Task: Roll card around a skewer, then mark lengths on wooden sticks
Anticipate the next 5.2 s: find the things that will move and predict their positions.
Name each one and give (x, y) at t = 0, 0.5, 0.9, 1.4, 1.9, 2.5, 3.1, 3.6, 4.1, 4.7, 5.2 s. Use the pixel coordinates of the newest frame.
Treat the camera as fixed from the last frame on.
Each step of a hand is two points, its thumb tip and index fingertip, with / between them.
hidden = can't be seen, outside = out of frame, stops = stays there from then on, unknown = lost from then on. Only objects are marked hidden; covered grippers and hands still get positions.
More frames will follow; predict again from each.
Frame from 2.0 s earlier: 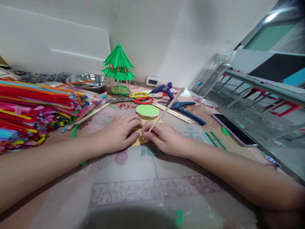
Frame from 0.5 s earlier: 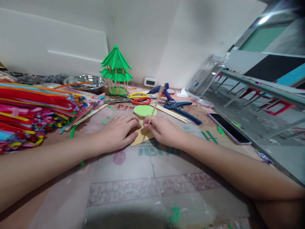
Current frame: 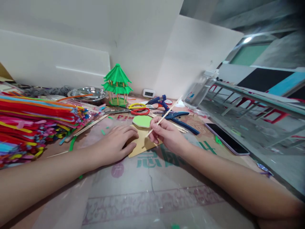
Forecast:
wooden skewer: (164, 116) (154, 126) (157, 123) (163, 121) (156, 125) (155, 125) (159, 117) (155, 121) (155, 124) (157, 119) (157, 128)
left hand: (136, 143)/(138, 140) (137, 140)/(139, 142) (137, 138)/(134, 142) (137, 140)/(137, 138) (137, 141)/(135, 147) (139, 144)/(138, 146) (136, 147)/(140, 143) stops
right hand: (150, 125)/(152, 130) (148, 128)/(146, 133) (149, 125)/(149, 130) (150, 124)/(151, 127) (147, 127)/(148, 130) (147, 127)/(151, 130) (143, 135)/(148, 142) (146, 138)/(145, 141) stops

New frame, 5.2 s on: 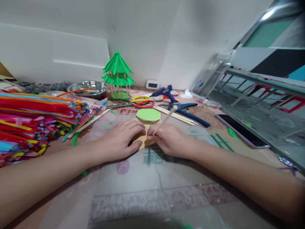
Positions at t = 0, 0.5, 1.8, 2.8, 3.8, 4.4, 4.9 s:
wooden skewer: (163, 122) (165, 107) (160, 110) (158, 107) (168, 107) hidden hidden
right hand: (151, 133)/(151, 137) (153, 122)/(155, 126) (150, 129)/(151, 134) (153, 126)/(153, 130) (162, 104)/(166, 116) (212, 79)/(219, 76) unknown

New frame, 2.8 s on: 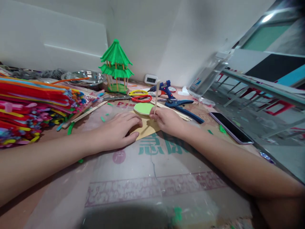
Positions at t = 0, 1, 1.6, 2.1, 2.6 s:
wooden skewer: (156, 101) (166, 100) hidden hidden hidden
right hand: (150, 120)/(150, 123) (161, 97)/(163, 109) (211, 76)/(218, 74) unknown

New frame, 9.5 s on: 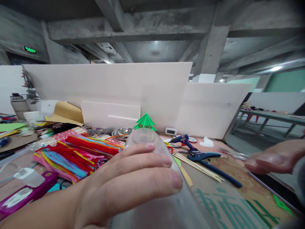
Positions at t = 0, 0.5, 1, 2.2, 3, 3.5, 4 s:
clear plastic water bottle: hidden hidden (170, 187) (168, 172) (164, 173) (151, 169) (141, 166)
white bottle lid: hidden hidden hidden (197, 169) (184, 166) (181, 159) (161, 134)

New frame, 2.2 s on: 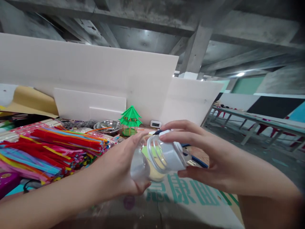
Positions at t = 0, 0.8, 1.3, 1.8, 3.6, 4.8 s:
clear plastic water bottle: (148, 160) (144, 161) (132, 159) (122, 157) (199, 122) (194, 124)
white bottle lid: (172, 154) (161, 152) (159, 146) (143, 124) (203, 109) (201, 111)
right hand: (178, 172)/(160, 139) (165, 161)/(153, 126) (158, 168)/(146, 136) (151, 142)/(154, 111) (203, 117)/(211, 113) (174, 155)/(173, 155)

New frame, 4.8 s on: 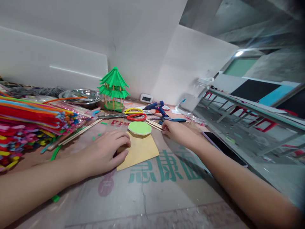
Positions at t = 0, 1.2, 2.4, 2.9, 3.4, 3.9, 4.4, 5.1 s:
wooden skewer: (164, 129) (160, 125) (156, 122) (155, 131) (158, 131) (158, 130) (157, 131) (162, 131)
left hand: (127, 151)/(129, 149) (129, 158)/(134, 146) (129, 157)/(136, 145) (129, 146)/(133, 147) (132, 147)/(128, 151) (133, 150)/(131, 153) (132, 152)/(131, 154) (132, 147)/(127, 152)
right hand: (165, 132)/(163, 131) (149, 133)/(152, 135) (148, 137)/(147, 141) (154, 123)/(152, 132) (141, 136)/(142, 140) (142, 135)/(143, 140) (141, 136)/(143, 141) (145, 137)/(143, 140)

